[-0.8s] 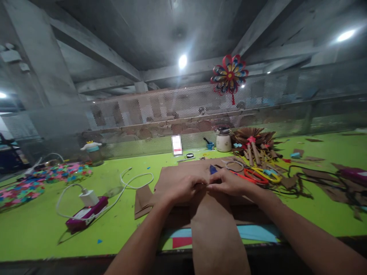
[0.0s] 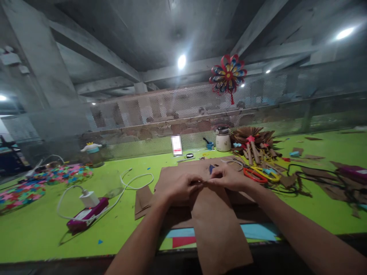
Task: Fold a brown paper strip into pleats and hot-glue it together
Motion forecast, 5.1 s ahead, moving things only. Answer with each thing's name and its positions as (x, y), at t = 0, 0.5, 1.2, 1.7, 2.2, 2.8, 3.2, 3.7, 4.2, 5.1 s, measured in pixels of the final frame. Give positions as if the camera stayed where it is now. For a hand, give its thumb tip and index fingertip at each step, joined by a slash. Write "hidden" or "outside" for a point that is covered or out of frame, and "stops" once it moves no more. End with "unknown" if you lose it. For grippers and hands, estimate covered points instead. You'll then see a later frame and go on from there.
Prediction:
brown paper strip: (219, 229) (218, 229) (216, 227) (217, 220) (218, 219) (215, 218) (214, 221) (217, 223) (214, 226) (218, 232)
left hand: (203, 186)/(207, 186) (202, 187)/(206, 184) (199, 184)/(201, 186) (198, 184)/(196, 187) (200, 184)/(200, 188) (197, 180)/(201, 181) (199, 182)/(203, 183) (200, 184)/(201, 188) (200, 184)/(202, 187) (202, 184)/(202, 190)

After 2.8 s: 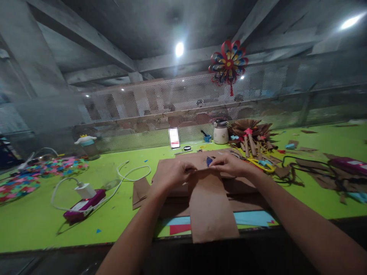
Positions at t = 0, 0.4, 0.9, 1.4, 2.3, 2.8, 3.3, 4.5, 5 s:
brown paper strip: (211, 208) (209, 210) (212, 212) (209, 215) (213, 220) (212, 214) (213, 218) (205, 212) (208, 216)
left hand: (194, 172)/(198, 172) (195, 173)/(199, 174) (196, 175)/(198, 179) (197, 176)/(199, 178) (199, 175)/(199, 181) (198, 170)/(194, 178) (199, 174)/(203, 177) (196, 174)/(197, 174) (198, 181)/(201, 182)
right hand: (212, 170)/(211, 174) (211, 172)/(210, 175) (211, 172)/(209, 174) (207, 175)/(205, 177) (205, 175)/(209, 180) (210, 169)/(212, 174) (212, 178)/(202, 173) (208, 174)/(202, 174) (208, 177)/(198, 176)

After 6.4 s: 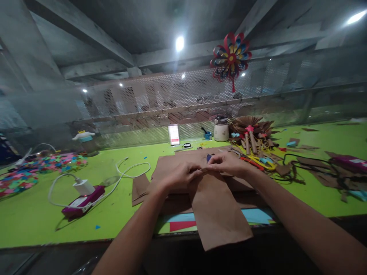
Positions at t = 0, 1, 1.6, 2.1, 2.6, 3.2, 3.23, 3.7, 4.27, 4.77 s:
brown paper strip: (218, 211) (210, 203) (209, 204) (213, 206) (215, 206) (216, 204) (216, 203) (214, 203) (216, 201) (227, 215)
left hand: (202, 173)/(204, 176) (200, 172)/(203, 172) (201, 170)/(204, 172) (199, 172)/(201, 173) (200, 171)/(202, 173) (198, 170)/(197, 174) (198, 170)/(197, 173) (198, 170)/(199, 174) (195, 170)/(191, 174) (201, 174)/(200, 177)
right hand: (208, 169)/(210, 171) (209, 170)/(206, 169) (209, 170)/(205, 170) (210, 169)/(209, 172) (210, 169)/(206, 172) (210, 168)/(207, 169) (210, 168)/(207, 169) (211, 166)/(212, 170) (212, 160)/(215, 165) (216, 174)/(202, 163)

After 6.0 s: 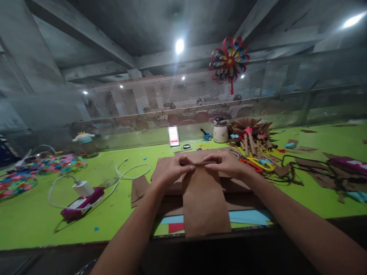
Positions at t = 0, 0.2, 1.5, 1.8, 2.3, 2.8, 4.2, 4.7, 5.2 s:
brown paper strip: (205, 201) (209, 201) (216, 208) (214, 204) (207, 195) (208, 202) (209, 212) (208, 212) (210, 208)
left hand: (195, 168)/(194, 168) (196, 168)/(194, 168) (203, 173)/(205, 177) (202, 172)/(206, 173) (198, 169)/(203, 169) (198, 169)/(202, 169) (200, 176)/(200, 180) (200, 174)/(199, 178) (197, 173)/(192, 179)
right hand: (208, 168)/(202, 165) (208, 165)/(204, 163) (208, 171)/(204, 170) (207, 168)/(206, 170) (208, 167)/(204, 166) (208, 168)/(205, 168) (205, 174)/(206, 179) (206, 173)/(210, 177) (209, 169)/(211, 174)

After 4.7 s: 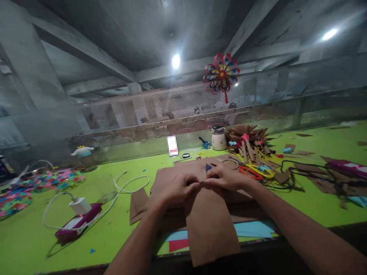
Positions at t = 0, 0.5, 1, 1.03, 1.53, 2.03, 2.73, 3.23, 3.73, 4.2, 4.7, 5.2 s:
brown paper strip: (210, 225) (212, 221) (211, 216) (211, 216) (218, 227) (200, 219) (206, 224) (211, 225) (211, 225) (214, 221) (221, 217) (219, 224)
left hand: (200, 185)/(199, 188) (197, 183)/(193, 190) (193, 180)/(189, 189) (193, 180)/(188, 189) (198, 184)/(196, 192) (191, 169)/(198, 171) (199, 186)/(197, 189) (198, 191)/(199, 194) (199, 193)/(199, 197) (197, 185)/(191, 195) (198, 187)/(200, 192) unknown
right hand: (206, 183)/(210, 187) (209, 179)/(212, 184) (211, 175)/(213, 182) (211, 175)/(213, 182) (216, 190)/(200, 176) (208, 181)/(208, 187) (205, 186)/(204, 188) (207, 187)/(200, 187) (207, 187)/(198, 188) (207, 186)/(194, 189) (206, 182)/(195, 186) (205, 189)/(199, 186)

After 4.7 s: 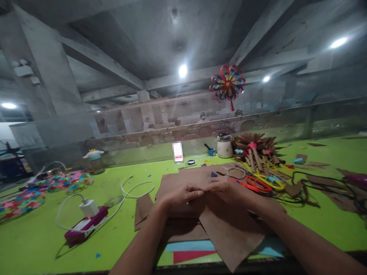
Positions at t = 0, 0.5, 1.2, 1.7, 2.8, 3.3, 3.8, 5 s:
brown paper strip: (228, 228) (226, 236) (221, 230) (229, 231) (228, 233) (224, 229) (220, 236) (223, 265)
right hand: (212, 190)/(201, 194) (212, 197)/(205, 195) (213, 190)/(212, 193) (214, 190)/(215, 194) (212, 191)/(208, 190) (213, 186)/(217, 193) (217, 198)/(216, 198) (222, 214)/(220, 216)

